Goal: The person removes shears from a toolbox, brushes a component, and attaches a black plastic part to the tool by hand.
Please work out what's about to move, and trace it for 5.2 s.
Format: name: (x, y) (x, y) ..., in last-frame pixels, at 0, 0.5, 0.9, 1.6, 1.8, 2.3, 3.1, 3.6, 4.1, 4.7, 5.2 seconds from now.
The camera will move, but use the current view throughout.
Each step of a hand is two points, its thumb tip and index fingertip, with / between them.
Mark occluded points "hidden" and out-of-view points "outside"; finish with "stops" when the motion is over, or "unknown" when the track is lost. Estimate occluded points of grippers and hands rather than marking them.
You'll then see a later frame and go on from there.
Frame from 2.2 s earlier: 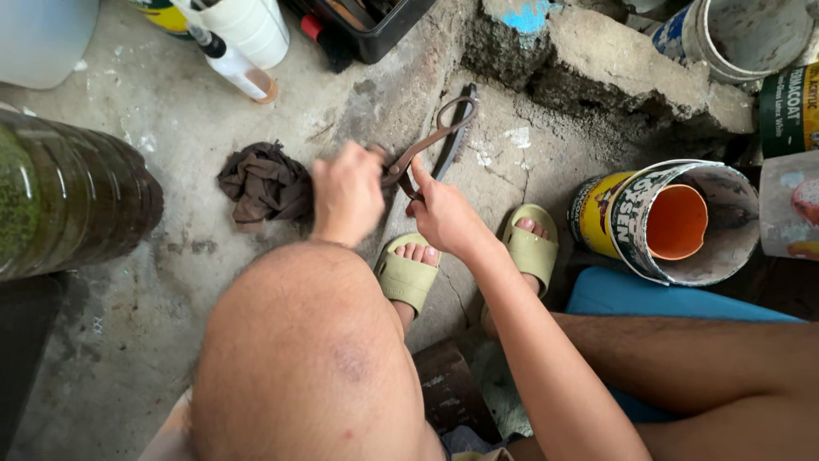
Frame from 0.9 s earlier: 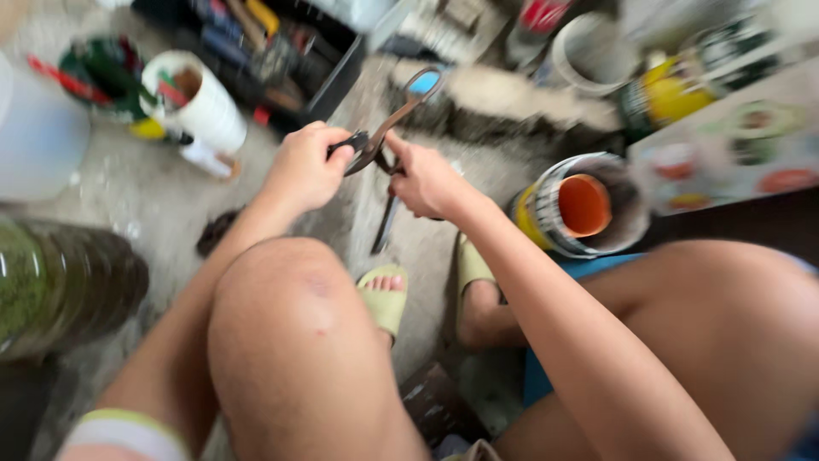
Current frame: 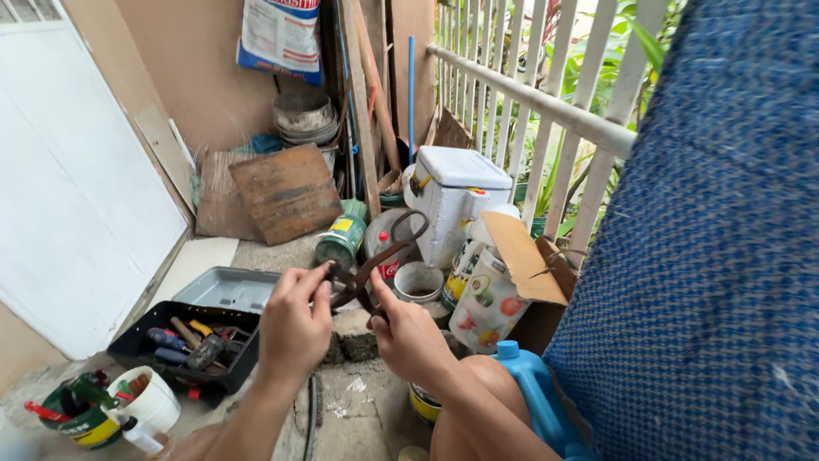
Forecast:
rusty metal shears: (360, 279) (357, 271) (349, 278) (341, 284) (337, 289) (330, 294) (331, 297) (326, 296) (339, 298) stops
small black sandpaper piece: (335, 273) (330, 260) (329, 275) hidden hidden hidden (313, 304) (311, 294) (317, 302) (325, 301) hidden
left hand: (325, 285)/(326, 266) (331, 278)/(334, 250) (319, 286)/(326, 265) (302, 301)/(308, 280) (295, 302)/(303, 287) (297, 306)/(308, 287) (304, 314)/(313, 296) (301, 301)/(307, 282) (312, 308)/(320, 288) (319, 313)/(324, 294) (320, 311)/(323, 290)
right hand: (378, 324)/(377, 269) (373, 313)/(377, 257) (364, 317)/(366, 260) (354, 325)/(353, 267) (352, 330)/(346, 271) (350, 334)/(341, 274) (352, 336)/(344, 279) (346, 336)/(339, 279) (355, 334)/(352, 285) (360, 337)/(355, 288) (349, 331)/(354, 289)

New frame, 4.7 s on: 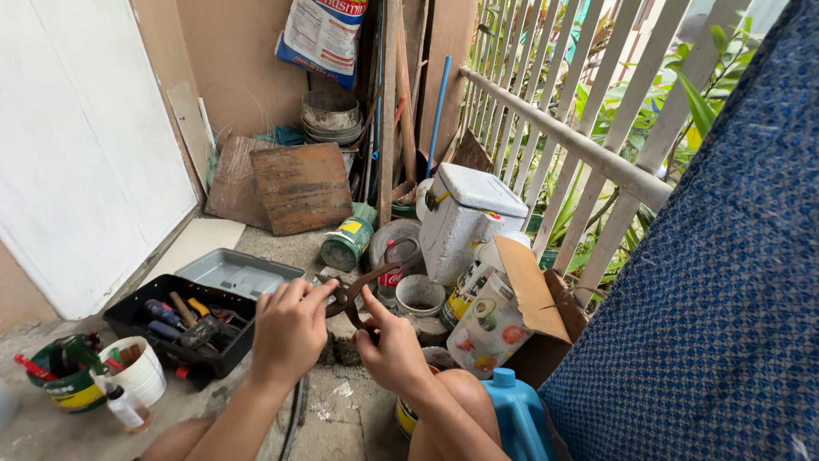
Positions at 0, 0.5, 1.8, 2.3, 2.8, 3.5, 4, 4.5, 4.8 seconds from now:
rusty metal shears: (351, 293) (350, 296) (334, 307) (333, 307) (335, 302) (320, 291) (330, 255) (334, 266) (334, 267)
small black sandpaper piece: (334, 293) hidden hidden hidden hidden (258, 292) (269, 225) (306, 255) (310, 252)
left hand: (326, 305)/(333, 286) (328, 302)/(333, 282) (298, 309)/(308, 293) (303, 312)/(314, 296) (301, 311)/(317, 299) (253, 305)/(252, 292) (271, 235)/(274, 228) (303, 257)/(304, 254) (309, 255)/(302, 258)
right hand: (363, 335)/(365, 285) (353, 327)/(363, 285) (342, 338)/(348, 296) (341, 338)/(346, 294) (339, 333)/(346, 289) (325, 319)/(336, 275) (333, 279)/(345, 242) (340, 288)/(348, 254) (339, 288)/(347, 254)

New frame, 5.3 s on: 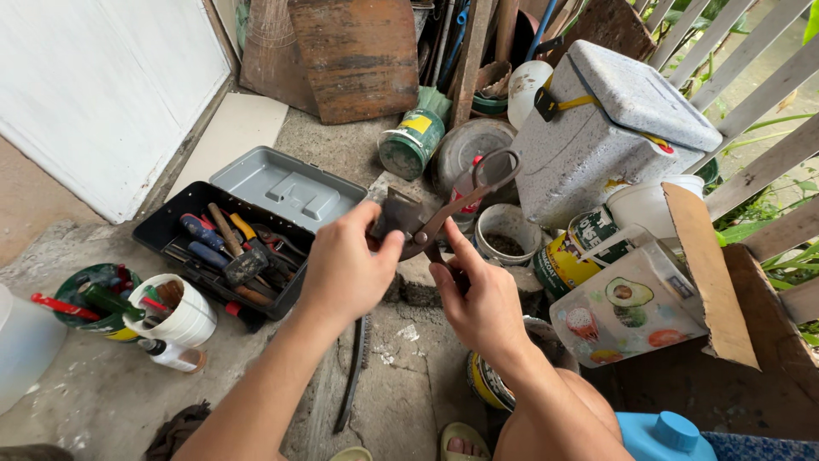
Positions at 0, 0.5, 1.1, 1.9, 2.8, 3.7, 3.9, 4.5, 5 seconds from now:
rusty metal shears: (427, 234) (428, 237) (463, 245) (465, 269) (462, 270) (460, 273) (473, 268) (466, 259) (470, 265)
small black sandpaper piece: (398, 215) (407, 225) (421, 210) (398, 236) (399, 223) (403, 224) (413, 241) (423, 243) (409, 222)
left hand: (398, 232)/(384, 225) (412, 224)/(401, 202) (423, 220)/(378, 198) (394, 239)/(365, 258) (401, 232)/(368, 255) (409, 237)/(374, 256) (408, 251)/(367, 262) (427, 249)/(388, 255) (423, 233)/(387, 251)
right hand: (436, 272)/(450, 215) (434, 282)/(449, 221) (458, 294)/(487, 224) (463, 314)/(490, 247) (465, 314)/(490, 246) (463, 315)/(487, 244) (472, 310)/(497, 241) (460, 308)/(485, 240) (464, 311)/(491, 243)

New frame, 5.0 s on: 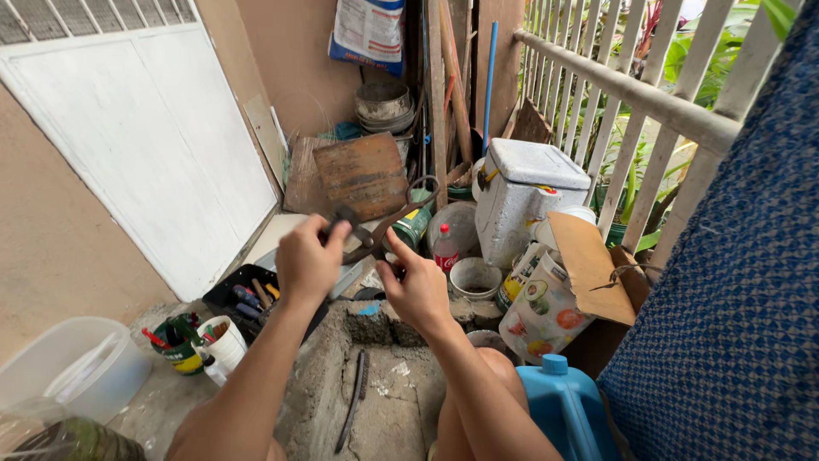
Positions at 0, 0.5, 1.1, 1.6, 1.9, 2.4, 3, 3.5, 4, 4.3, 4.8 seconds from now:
small black sandpaper piece: (342, 222) (341, 217) (347, 229) (341, 228) (363, 239) (359, 237) (360, 241) (357, 240) (344, 229) (344, 229) (361, 239)
left hand: (348, 225)/(335, 241) (348, 222)/(338, 240) (351, 231)/(335, 248) (344, 227)/(337, 238) (365, 247)/(350, 258) (357, 236)/(347, 246) (364, 245)/(351, 253) (359, 243)/(351, 253) (348, 230)/(341, 244) (352, 231)/(347, 244) (365, 243)/(355, 253)
right hand: (379, 267)/(388, 227) (379, 268)/(389, 228) (383, 274)/(390, 236) (380, 279)/(386, 241) (382, 278)/(389, 241) stops

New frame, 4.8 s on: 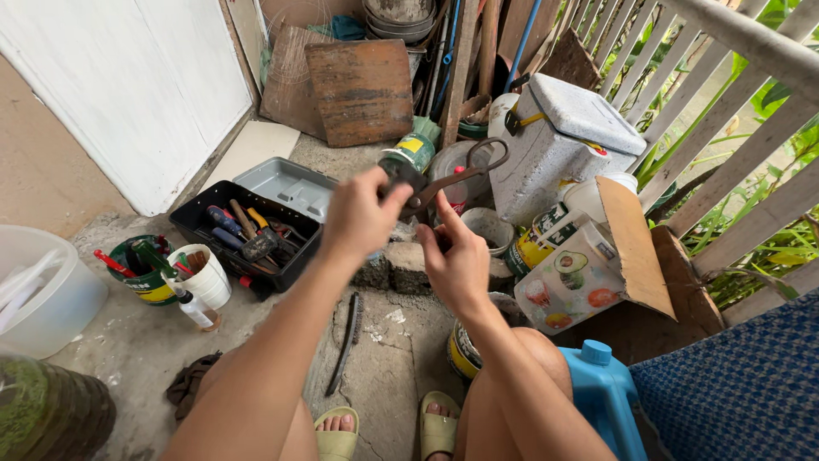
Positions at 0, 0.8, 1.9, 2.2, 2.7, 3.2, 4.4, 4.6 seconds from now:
rusty metal shears: (421, 200) (423, 202) (425, 200) (425, 200) (426, 199) (424, 201) (446, 190) (443, 197)
small black sandpaper piece: (403, 179) (405, 185) (380, 153) (406, 182) (406, 183) (410, 180) (369, 145) (368, 144)
left hand: (409, 185)/(393, 195) (409, 189)/(388, 197) (388, 160)/(377, 179) (411, 189)/(392, 199) (411, 189)/(389, 197) (412, 190)/(395, 201) (374, 149)/(353, 179) (373, 148)/(351, 176)
right hand: (422, 231)/(441, 190) (422, 229)/(441, 189) (425, 230)/(446, 190) (425, 232)/(445, 189) (427, 228)/(445, 185) (424, 229)/(443, 185) (441, 218)/(458, 179) (432, 222)/(448, 188)

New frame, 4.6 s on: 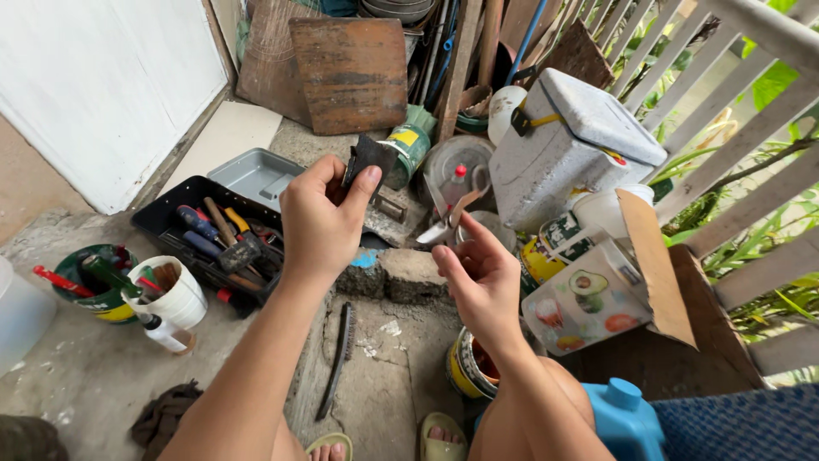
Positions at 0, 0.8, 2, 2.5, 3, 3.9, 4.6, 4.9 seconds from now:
rusty metal shears: (453, 222) (416, 238) (405, 267) (407, 261) (404, 258) (416, 233) (439, 217) (441, 216)
small black sandpaper piece: (370, 163) (376, 161) (407, 221) (409, 212) (405, 213) (417, 196) (414, 186) (419, 192)
left hand: (376, 168)/(348, 200) (378, 168)/(357, 192) (410, 228)/(387, 225) (409, 221)/(386, 224) (405, 220)/(384, 226) (418, 204)/(401, 204) (420, 193)/(402, 200) (424, 197)/(405, 206)
right hand: (441, 252)/(457, 210) (438, 238)/(448, 261) (415, 284)/(435, 279) (418, 281)/(430, 265) (419, 271)/(433, 257) (424, 244)/(445, 219) (454, 211)/(438, 232) (452, 216)/(442, 231)

